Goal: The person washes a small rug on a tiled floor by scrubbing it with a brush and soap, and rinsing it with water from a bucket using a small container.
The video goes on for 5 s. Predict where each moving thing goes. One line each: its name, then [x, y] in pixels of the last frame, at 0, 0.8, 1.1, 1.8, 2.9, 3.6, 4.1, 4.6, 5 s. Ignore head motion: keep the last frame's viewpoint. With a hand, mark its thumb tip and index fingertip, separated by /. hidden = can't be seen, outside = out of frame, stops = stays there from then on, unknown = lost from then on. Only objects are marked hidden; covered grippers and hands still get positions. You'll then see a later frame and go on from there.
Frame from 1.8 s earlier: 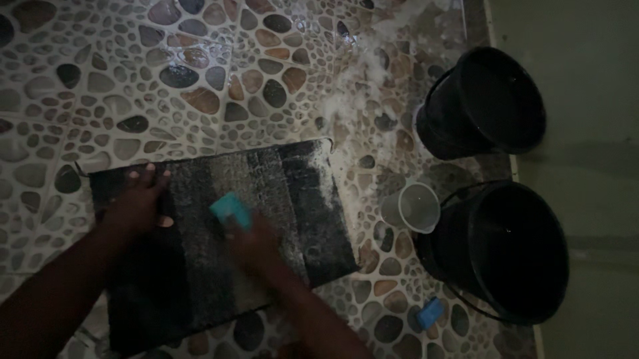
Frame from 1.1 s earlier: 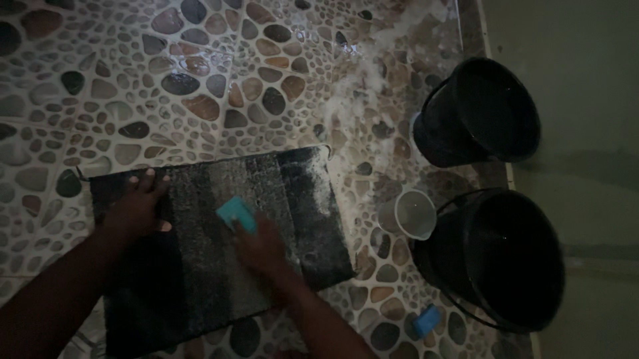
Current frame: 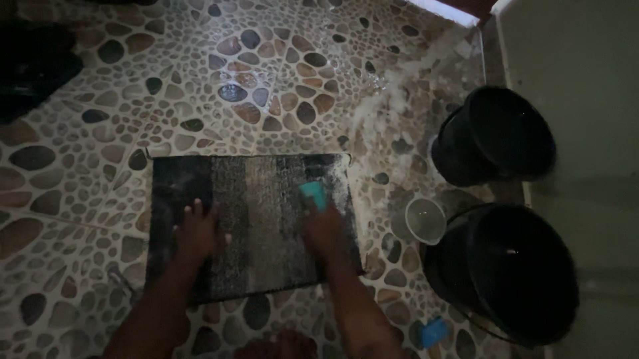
striped black and gray rug: [255, 223] [251, 207] [260, 203] [256, 201] stops
turquoise scrub brush: [313, 194] [319, 164] [274, 196] [250, 211] [342, 180] [341, 203] [324, 216] [274, 239] [360, 201]
left hand: [228, 235]/[211, 203] [242, 226]/[214, 194] [238, 239]/[218, 199] [229, 249]/[217, 202] [230, 249]/[219, 202] [234, 246]/[222, 206] [266, 255]/[242, 214] stops
right hand: [305, 220]/[307, 203] [314, 181]/[315, 164] [273, 219]/[276, 199] [253, 230]/[257, 216] [333, 196]/[339, 181] [334, 222]/[340, 204] [317, 236]/[322, 219] [279, 261]/[276, 244] [351, 216]/[359, 202]

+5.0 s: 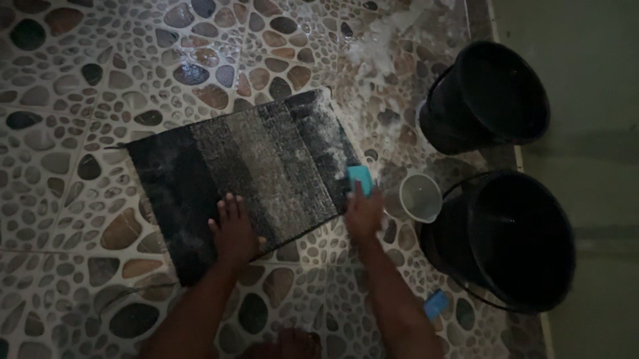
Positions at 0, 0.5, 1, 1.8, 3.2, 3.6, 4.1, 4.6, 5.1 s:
turquoise scrub brush: [359, 181] [357, 174] [359, 159] [357, 153] [332, 131] [269, 137] [235, 147] [304, 120] [310, 109]
left hand: [264, 239]/[238, 198] [263, 239]/[240, 198] [264, 235]/[239, 196] [263, 237]/[238, 184] [247, 222]/[229, 175] [248, 221]/[229, 174] [248, 220]/[227, 174] [238, 202]/[225, 165] [244, 191]/[225, 142]
right hand: [351, 196]/[358, 181] [354, 192]/[357, 176] [348, 179]/[357, 163] [345, 163]/[357, 149] [321, 147]/[331, 131] [270, 160]/[271, 141] [244, 166]/[242, 148] [296, 135]/[307, 127] [301, 127]/[305, 113]

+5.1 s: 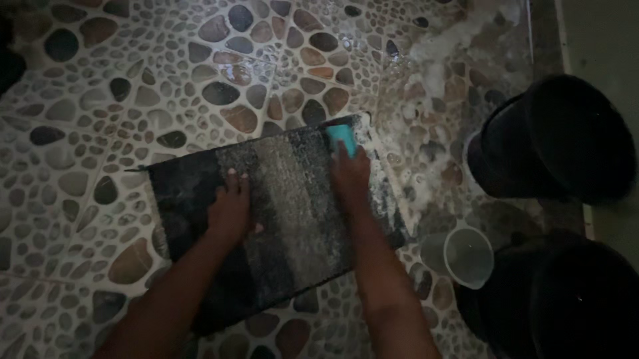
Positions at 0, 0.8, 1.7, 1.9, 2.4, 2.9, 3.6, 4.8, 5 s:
turquoise scrub brush: [341, 140] [327, 125] [283, 163] [344, 144] [267, 192] [359, 166] [375, 182] [371, 210] [384, 211]
left hand: [259, 231]/[243, 174] [258, 231]/[241, 175] [256, 231]/[239, 175] [257, 232]/[238, 175] [256, 230]/[238, 175] [258, 230]/[243, 175] [259, 232]/[250, 188] [270, 269]/[251, 211] [270, 274]/[252, 216]
right hand: [329, 159]/[336, 143] [320, 142]/[327, 126] [294, 176]/[299, 160] [338, 164]/[344, 148] [275, 210]/[281, 192] [351, 191]/[359, 175] [365, 204]/[376, 186] [371, 228]/[383, 231] [376, 233]/[385, 216]

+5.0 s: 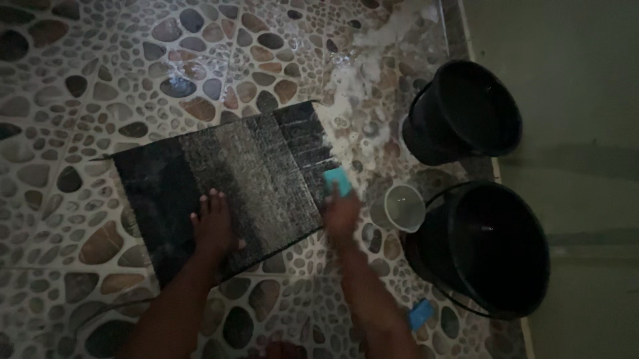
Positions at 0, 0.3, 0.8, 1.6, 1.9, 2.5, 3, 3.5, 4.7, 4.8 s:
striped black and gray rug: [235, 194] [235, 191] [236, 193] [233, 185] [241, 185] [249, 189] [258, 183] [268, 178] [264, 183] [264, 183]
turquoise scrub brush: [337, 182] [280, 213] [339, 182] [333, 197] [308, 190] [304, 149] [300, 137] [316, 179] [323, 228] [323, 228]
translucent plastic jug: [399, 207] [399, 207] [399, 207] [399, 207] [399, 207] [399, 207] [399, 207] [399, 207] [313, 204] [306, 207]
left hand: [242, 243]/[221, 193] [242, 242]/[220, 192] [245, 242]/[222, 192] [229, 232]/[217, 179] [224, 206]/[206, 169] [271, 234]/[252, 238] [258, 233]/[235, 196] [262, 239]/[229, 196] [283, 196]/[283, 201] [277, 188]/[278, 191]
right hand: [333, 200]/[338, 186] [279, 233]/[277, 219] [335, 199]/[341, 181] [330, 212]/[337, 194] [306, 210]/[311, 194] [310, 169]/[305, 150] [301, 156]/[298, 139] [303, 198]/[308, 182] [333, 234]/[326, 225] [320, 234]/[315, 228]

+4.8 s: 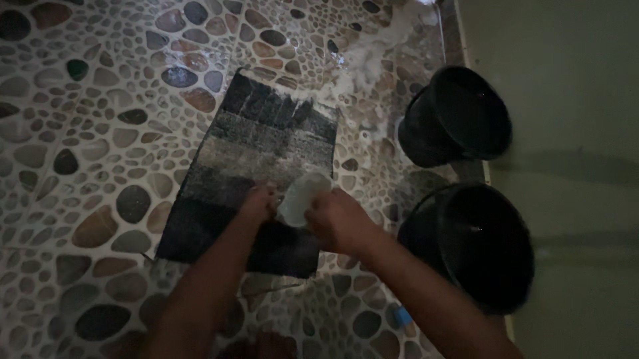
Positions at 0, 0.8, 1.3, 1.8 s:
translucent plastic jug: [304, 199] [278, 157] [244, 173] [204, 157]
left hand: [274, 183]/[275, 186] [241, 155]/[282, 159] [232, 145]/[229, 134] [156, 148]/[193, 139]
right hand: [317, 226]/[313, 220] [301, 187]/[299, 175] [247, 186]/[250, 170] [233, 172]/[226, 175]

